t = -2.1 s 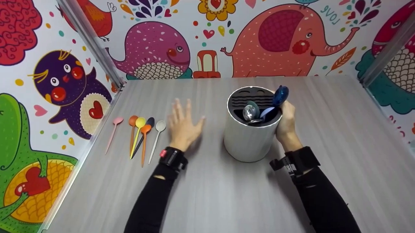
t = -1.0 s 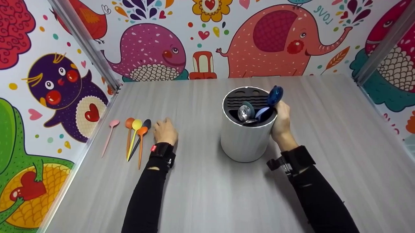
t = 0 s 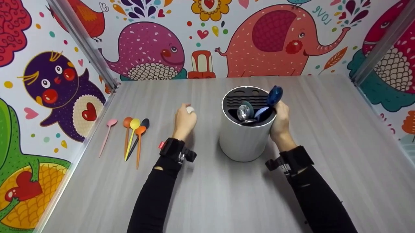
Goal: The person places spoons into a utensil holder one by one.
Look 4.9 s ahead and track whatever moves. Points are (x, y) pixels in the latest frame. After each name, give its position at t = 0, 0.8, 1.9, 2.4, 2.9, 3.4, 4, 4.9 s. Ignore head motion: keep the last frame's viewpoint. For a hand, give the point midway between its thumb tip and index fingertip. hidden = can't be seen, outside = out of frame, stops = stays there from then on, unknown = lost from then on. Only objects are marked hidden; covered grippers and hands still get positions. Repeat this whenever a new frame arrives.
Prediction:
white plastic spoon: (190, 110) (203, 108) (222, 94) (232, 106) (230, 90) (232, 99) (231, 100) (229, 103)
left hand: (191, 111) (211, 91) (214, 55) (233, 76) (240, 89) (243, 98) (241, 99) (222, 95)

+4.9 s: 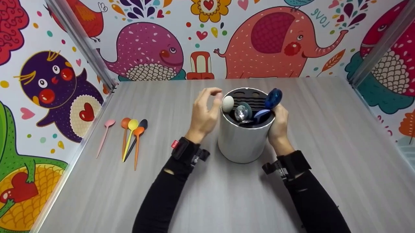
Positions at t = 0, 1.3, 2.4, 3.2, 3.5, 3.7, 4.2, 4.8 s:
dark navy plastic spoon: (134, 141) hidden hidden hidden (181, 113) (184, 111) (192, 109) (203, 106)
bright orange plastic spoon: (137, 144) hidden hidden (151, 140) (160, 139) stops
left hand: (221, 96) (153, 106) (152, 127) (176, 120) (180, 114) (183, 110) (199, 109) (210, 111)

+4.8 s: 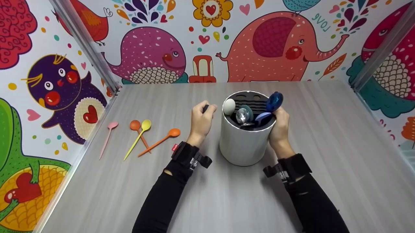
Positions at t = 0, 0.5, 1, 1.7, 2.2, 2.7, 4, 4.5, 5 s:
dark navy plastic spoon: (205, 109) (210, 125) (209, 116) (210, 103) (223, 111) (233, 117) hidden hidden hidden
left hand: (211, 113) (210, 105) (202, 99) (192, 90) (214, 97) (232, 102) (250, 111) (249, 114) (244, 115)

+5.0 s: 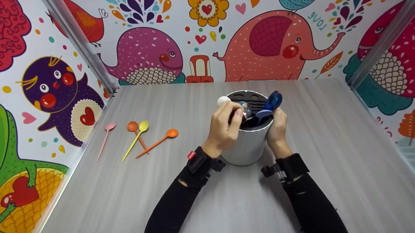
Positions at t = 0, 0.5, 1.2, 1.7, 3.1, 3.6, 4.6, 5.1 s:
bright orange plastic spoon: (160, 141) (160, 141) (160, 141) (160, 141) (152, 160) (170, 137) (204, 121) (206, 117)
left hand: (241, 115) (233, 113) (210, 111) (191, 121) (181, 133) (191, 127) (208, 125) (211, 120)

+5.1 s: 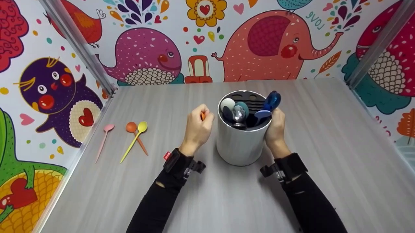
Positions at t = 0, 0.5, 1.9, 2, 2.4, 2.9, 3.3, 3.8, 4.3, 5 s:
bright orange plastic spoon: (202, 117) (200, 113) (208, 104) (210, 104) (219, 111) (219, 98) (230, 102) (231, 111) (229, 113) (223, 113)
left hand: (209, 120) (208, 109) (195, 86) (197, 87) (212, 96) (229, 99) (237, 103) (238, 109) (236, 111) (230, 110)

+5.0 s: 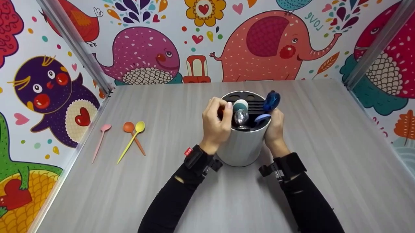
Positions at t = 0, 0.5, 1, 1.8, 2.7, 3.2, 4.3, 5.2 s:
bright orange plastic spoon: (221, 113) (230, 120) stops
yellow plastic spoon: (133, 139) (133, 139) (133, 139) (133, 139) (131, 143) (130, 143) (150, 140) (186, 114)
left hand: (228, 110) (211, 114) (198, 116) (160, 112) (150, 128) (151, 132) (167, 126) (188, 117)

